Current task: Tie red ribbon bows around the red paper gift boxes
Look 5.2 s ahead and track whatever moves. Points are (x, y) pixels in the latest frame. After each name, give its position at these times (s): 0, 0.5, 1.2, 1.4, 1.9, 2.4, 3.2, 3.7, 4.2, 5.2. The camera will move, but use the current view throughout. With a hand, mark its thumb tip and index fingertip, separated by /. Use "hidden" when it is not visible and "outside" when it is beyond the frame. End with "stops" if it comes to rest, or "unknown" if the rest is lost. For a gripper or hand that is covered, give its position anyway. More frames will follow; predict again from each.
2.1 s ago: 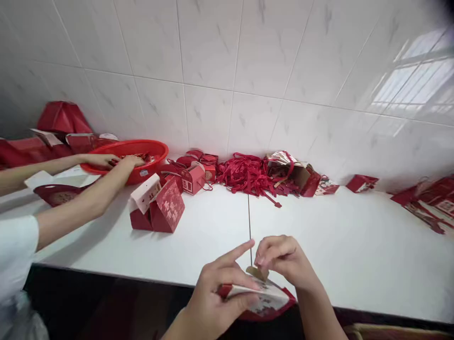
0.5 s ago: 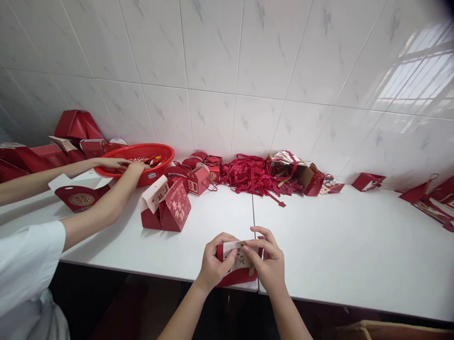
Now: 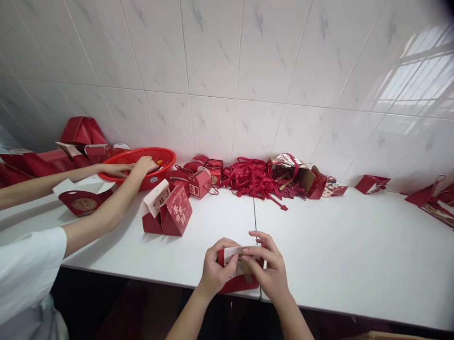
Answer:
red gift box with white printed flap: (239, 268) (239, 267) (256, 268) (252, 282) (266, 286) (260, 285) (261, 282) (256, 280) (255, 288) (254, 292)
gold handle strap: (246, 269) (244, 265) (228, 270) (234, 273) (241, 297) (237, 283) (237, 282) (237, 295) (241, 287) (245, 275)
left hand: (237, 255)/(239, 252) (238, 256)/(234, 244) (222, 270)/(223, 270) (232, 258)/(226, 227) (250, 288)/(251, 285) (249, 277)/(255, 270) (247, 275)/(260, 282) (250, 294)/(255, 288) (251, 286)/(257, 283) (249, 277)/(248, 267)
right hand: (247, 256)/(242, 254) (245, 250)/(251, 239) (260, 278)/(270, 278) (256, 306)/(269, 305) (263, 306)/(277, 307) (262, 298)/(273, 295) (262, 295)/(270, 292) (261, 292)/(270, 291) (257, 288)/(254, 275) (258, 275)/(256, 277)

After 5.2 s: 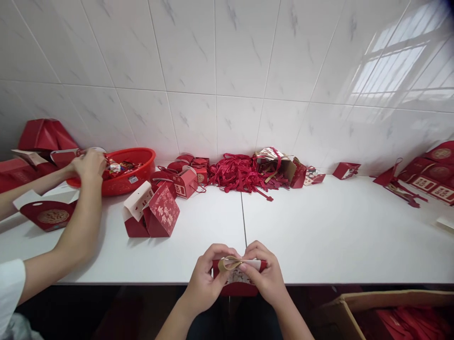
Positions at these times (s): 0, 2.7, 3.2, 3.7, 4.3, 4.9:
red gift box with white printed flap: (239, 278) (325, 182) stops
red gift box with gold floral print: (155, 211) (155, 211) (155, 211) (155, 211) (232, 246) (234, 249)
left hand: (233, 265)/(232, 256) (217, 271)/(219, 243) (217, 271)/(219, 243) (156, 216)/(109, 217) (215, 236)/(216, 241) (226, 234)/(230, 234)

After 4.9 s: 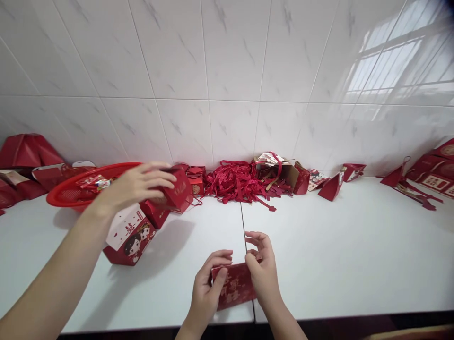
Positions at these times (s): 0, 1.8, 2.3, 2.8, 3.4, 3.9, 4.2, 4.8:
red gift box with gold floral print: (234, 285) hidden (227, 259) (234, 276) (243, 291) (244, 292) (238, 311) (238, 320)
dark red handle strap: hidden hidden (286, 197) (290, 236) (280, 279) (273, 286) (271, 305) (263, 305)
right hand: (245, 251)/(247, 238) (276, 188)/(276, 186) (283, 191)/(282, 194) (282, 259)/(283, 263) (250, 311)/(250, 314) (251, 307)/(251, 321) (239, 320)/(262, 261) (244, 337)/(249, 259)

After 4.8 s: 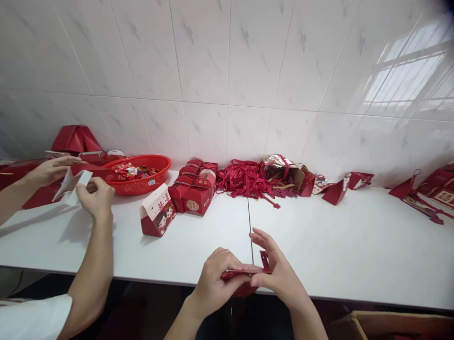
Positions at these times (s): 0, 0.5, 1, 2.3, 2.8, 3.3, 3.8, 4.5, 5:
red gift box with gold floral print: (243, 280) (237, 272) (235, 268) (237, 271) (235, 273) (231, 276) (230, 277) (223, 276) (226, 276)
dark red handle strap: (265, 262) (259, 265) (250, 260) (258, 269) (258, 270) (254, 270) (253, 271) (247, 273) (246, 285)
left hand: (246, 273)/(244, 274) (232, 260)/(226, 263) (227, 253)/(219, 258) (241, 277)/(237, 283) (240, 277)/(237, 283) (238, 280)/(234, 281) (239, 281)/(234, 281) (236, 283)/(229, 284) (238, 282)/(234, 286)
right hand: (249, 278)/(255, 232) (267, 249)/(268, 244) (270, 260)/(284, 268) (254, 269)/(245, 262) (253, 267)/(244, 265) (251, 266)/(241, 269) (251, 267)/(242, 271) (252, 268)/(243, 276) (248, 288)/(243, 283)

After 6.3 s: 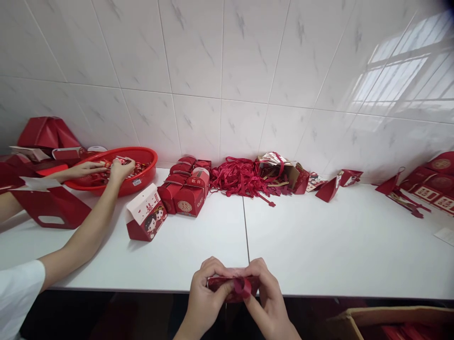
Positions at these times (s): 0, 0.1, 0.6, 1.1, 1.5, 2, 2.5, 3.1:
red gift box with gold floral print: (231, 287) (230, 287) (273, 238) (319, 192) stops
dark red handle strap: (242, 286) (243, 281) (280, 225) (330, 177) stops
red gift box with cartoon couple: (146, 213) (146, 213) (146, 213) (146, 213) (157, 216) (231, 262) (235, 266) (233, 252)
left hand: (236, 278)/(234, 281) (236, 275)/(234, 278) (222, 260)/(214, 242) (154, 229)/(91, 229) (148, 222)/(143, 220) (212, 264)/(213, 260) (216, 263)/(206, 243) (227, 236)/(229, 236)
right hand: (245, 288)/(238, 279) (247, 286)/(241, 273) (277, 254)/(286, 238) (282, 249)/(288, 240) (282, 250)/(288, 241) (253, 252)/(266, 225) (250, 247)/(247, 248) (245, 233)/(243, 234)

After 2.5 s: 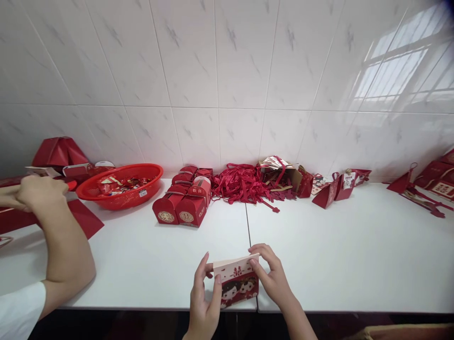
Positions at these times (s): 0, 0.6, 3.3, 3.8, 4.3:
red gift box with cartoon couple: (237, 280) (235, 264) (212, 232) stops
left hand: (217, 278)/(207, 256) (228, 248)/(230, 248) (204, 215)/(202, 224) stops
right hand: (252, 259)/(249, 260) (246, 244)/(244, 245) (286, 190)/(287, 188) (288, 188)/(289, 188) (283, 188)/(282, 185)

